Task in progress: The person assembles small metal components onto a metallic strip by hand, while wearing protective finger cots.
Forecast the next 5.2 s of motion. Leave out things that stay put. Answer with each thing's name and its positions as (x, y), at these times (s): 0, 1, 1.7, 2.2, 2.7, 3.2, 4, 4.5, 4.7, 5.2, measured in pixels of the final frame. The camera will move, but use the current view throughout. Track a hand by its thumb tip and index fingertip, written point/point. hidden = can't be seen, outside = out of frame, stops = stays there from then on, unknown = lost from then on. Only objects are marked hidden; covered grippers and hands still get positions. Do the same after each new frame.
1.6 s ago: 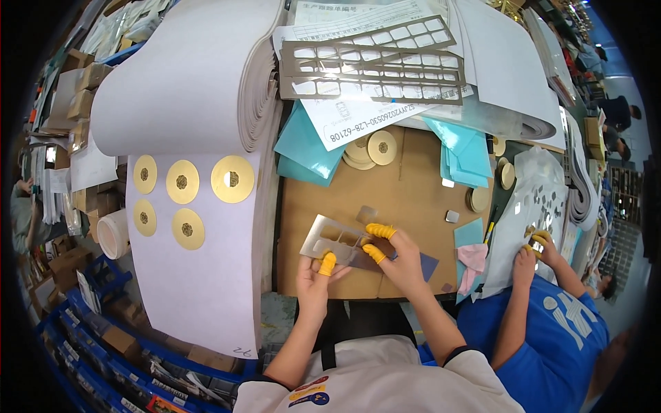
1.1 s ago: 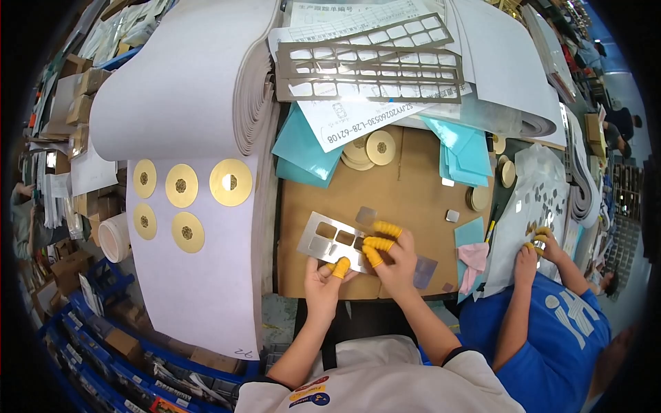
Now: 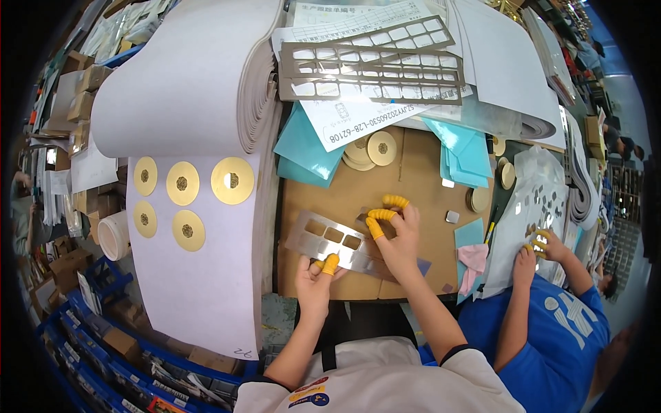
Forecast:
metal strip with square cutouts: (356, 251) (354, 253) (352, 253) (344, 252) (348, 254) (350, 252) (340, 251) (348, 252) (347, 245) (351, 247)
small square metal piece: hidden (362, 246) (360, 248) (367, 219) hidden hidden hidden hidden hidden hidden
small square metal piece: hidden hidden hidden hidden hidden (371, 251) (370, 229) hidden hidden hidden
left hand: (332, 260)/(324, 246) (343, 262)/(333, 247) (341, 264)/(330, 247) (334, 266)/(326, 252) (350, 267)/(336, 248) (350, 267)/(337, 248) (339, 267)/(328, 248) (341, 264)/(327, 244) (355, 264)/(338, 242) (360, 265)/(346, 246)
right hand: (374, 224)/(380, 213) (368, 257)/(374, 248) (370, 252)/(376, 244) (377, 240)/(382, 225) (376, 258)/(383, 244) (378, 257)/(383, 249) (375, 242)/(380, 234) (386, 259)/(392, 238) (388, 259)/(394, 242) (392, 259)/(397, 250)

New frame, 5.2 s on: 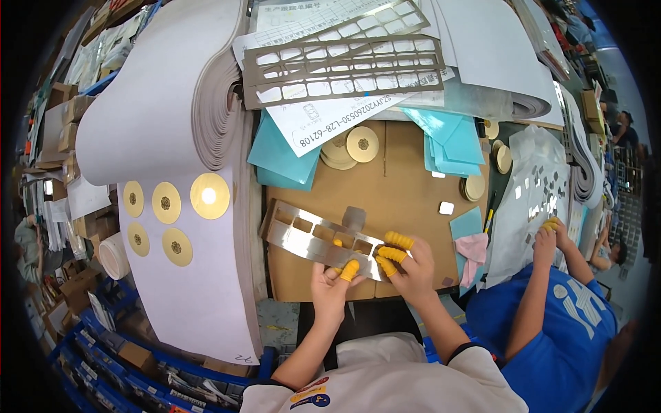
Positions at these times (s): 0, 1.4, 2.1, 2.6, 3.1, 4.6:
small square metal piece: hidden hidden (397, 255) (386, 242) hidden hidden
left hand: (351, 266)/(337, 247) (350, 271)/(335, 251) (366, 274)/(351, 255) (359, 276)/(344, 258) (360, 277)/(344, 259) (366, 269)/(356, 255)
right hand: (384, 258)/(388, 248) (397, 263)/(401, 242) (402, 264)/(407, 256) (394, 247)/(398, 238) (385, 242)/(388, 226) (401, 255)/(399, 233)

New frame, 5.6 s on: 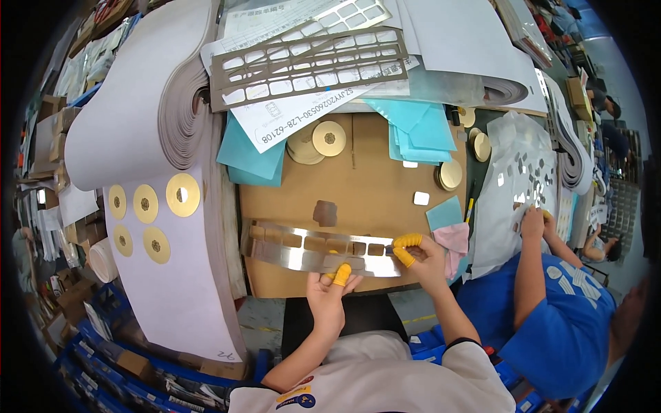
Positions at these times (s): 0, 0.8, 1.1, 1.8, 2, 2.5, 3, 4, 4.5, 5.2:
metal strip with square cutouts: (327, 255) (327, 246) (325, 250) (319, 278) (314, 289) (316, 290) (321, 288) (324, 282) (322, 274) (327, 263)
small square metal piece: (390, 250) (393, 258) (407, 258) (371, 247) (361, 243) (361, 250) (360, 250) (333, 221) hidden hidden
left hand: (341, 271)/(333, 260) (343, 271)/(335, 264) (338, 272)/(328, 271) (340, 295)/(329, 280) (336, 304)/(324, 287) (337, 305)/(328, 290) (339, 304)/(331, 291) (343, 302)/(336, 287) (347, 292)/(337, 276) (353, 291)/(337, 268)
right hand: (395, 257)/(398, 247) (400, 264)/(404, 256) (406, 263)/(411, 254) (365, 245)/(365, 220) (373, 261)/(373, 236) (370, 261)/(373, 248) (368, 260)/(370, 245) (351, 247)/(351, 234) (346, 277)/(341, 250) (354, 282)/(353, 272)

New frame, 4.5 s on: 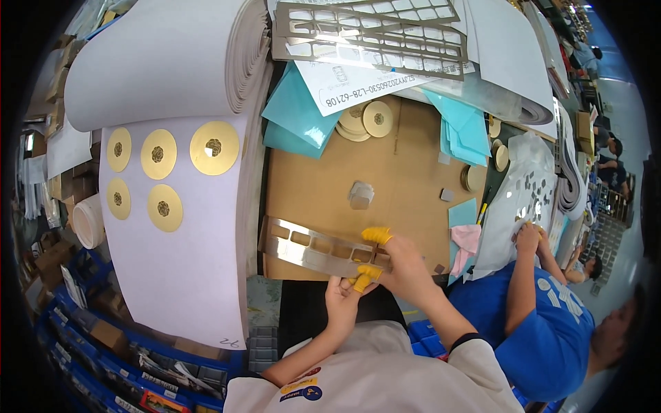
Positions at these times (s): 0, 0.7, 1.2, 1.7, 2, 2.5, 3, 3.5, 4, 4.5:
metal strip with square cutouts: (342, 257) (347, 247) (343, 243) (343, 242) (343, 242) (349, 242) (351, 238) (352, 242) (353, 243) (348, 238)
small square metal piece: hidden (362, 259) (360, 256) (361, 202) hidden hidden hidden hidden hidden hidden
left hand: (363, 279)/(353, 261) (368, 279)/(353, 253) (368, 276)/(350, 250) (361, 272)/(349, 254) (363, 271)/(352, 253) (361, 265)/(358, 249) (363, 265)/(364, 254) (366, 268)/(364, 260) (365, 269)/(363, 258) (359, 262)/(357, 256)
right hand: (369, 263)/(371, 235) (374, 269)/(377, 259) (371, 264)/(377, 254) (369, 219)/(374, 208) (378, 240)/(381, 227) (385, 258)/(392, 244) (394, 263)/(396, 255) (394, 266)/(399, 257) (391, 267)/(396, 259) (394, 258)/(399, 250)

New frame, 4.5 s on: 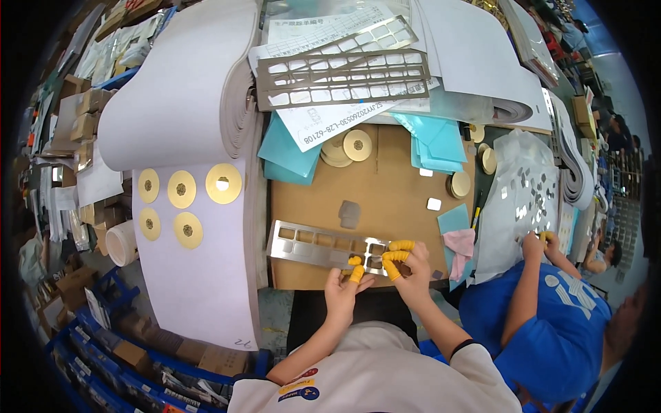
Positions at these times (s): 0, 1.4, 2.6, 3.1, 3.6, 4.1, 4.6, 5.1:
small square metal piece: hidden hidden (345, 258) (346, 259) (360, 243) hidden hidden hidden
left hand: (357, 272)/(355, 267) (354, 277)/(338, 262) (335, 270)/(344, 266) (336, 269)/(345, 266) (334, 270)/(342, 267) (334, 273)/(339, 266) (341, 273)/(313, 258) (340, 273)/(307, 255)
right hand: (386, 266)/(390, 258) (362, 225)/(361, 214) (353, 266)/(355, 254) (354, 268)/(361, 260) (364, 253)/(370, 244) (345, 248)/(347, 231) (340, 261)/(345, 247) (342, 261)/(345, 250)

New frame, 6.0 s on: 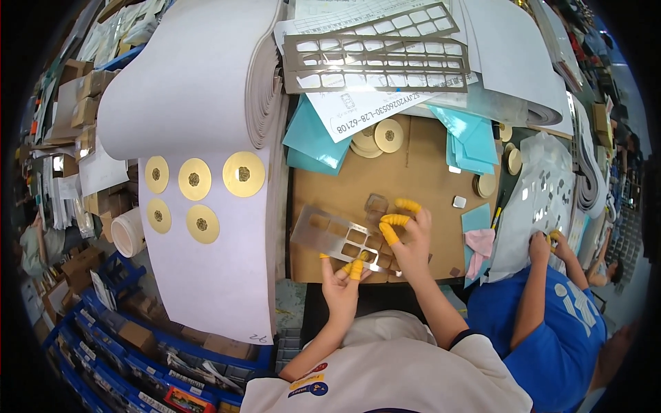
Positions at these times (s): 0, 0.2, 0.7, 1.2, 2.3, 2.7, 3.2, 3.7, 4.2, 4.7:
metal strip with square cutouts: (359, 246) (360, 247) (367, 248) (371, 243) (373, 248) (376, 251) (377, 247) (377, 252) (380, 251) (375, 250)
left hand: (357, 267)/(321, 248) (358, 268)/(321, 250) (365, 274)/(325, 251) (336, 252)/(330, 242) (334, 256)/(326, 247) (340, 258)/(315, 237) (342, 258)/(316, 236) (344, 259)/(320, 237) (343, 257)/(320, 237) (339, 251)/(325, 234)
right hand: (383, 233)/(389, 222) (381, 229)/(387, 215) (350, 250)/(356, 236) (353, 248)/(360, 236) (379, 225)/(384, 215) (342, 247)/(349, 232) (344, 253)/(349, 243) (349, 250)/(355, 241) (346, 247)/(352, 238) (368, 229)/(375, 218)

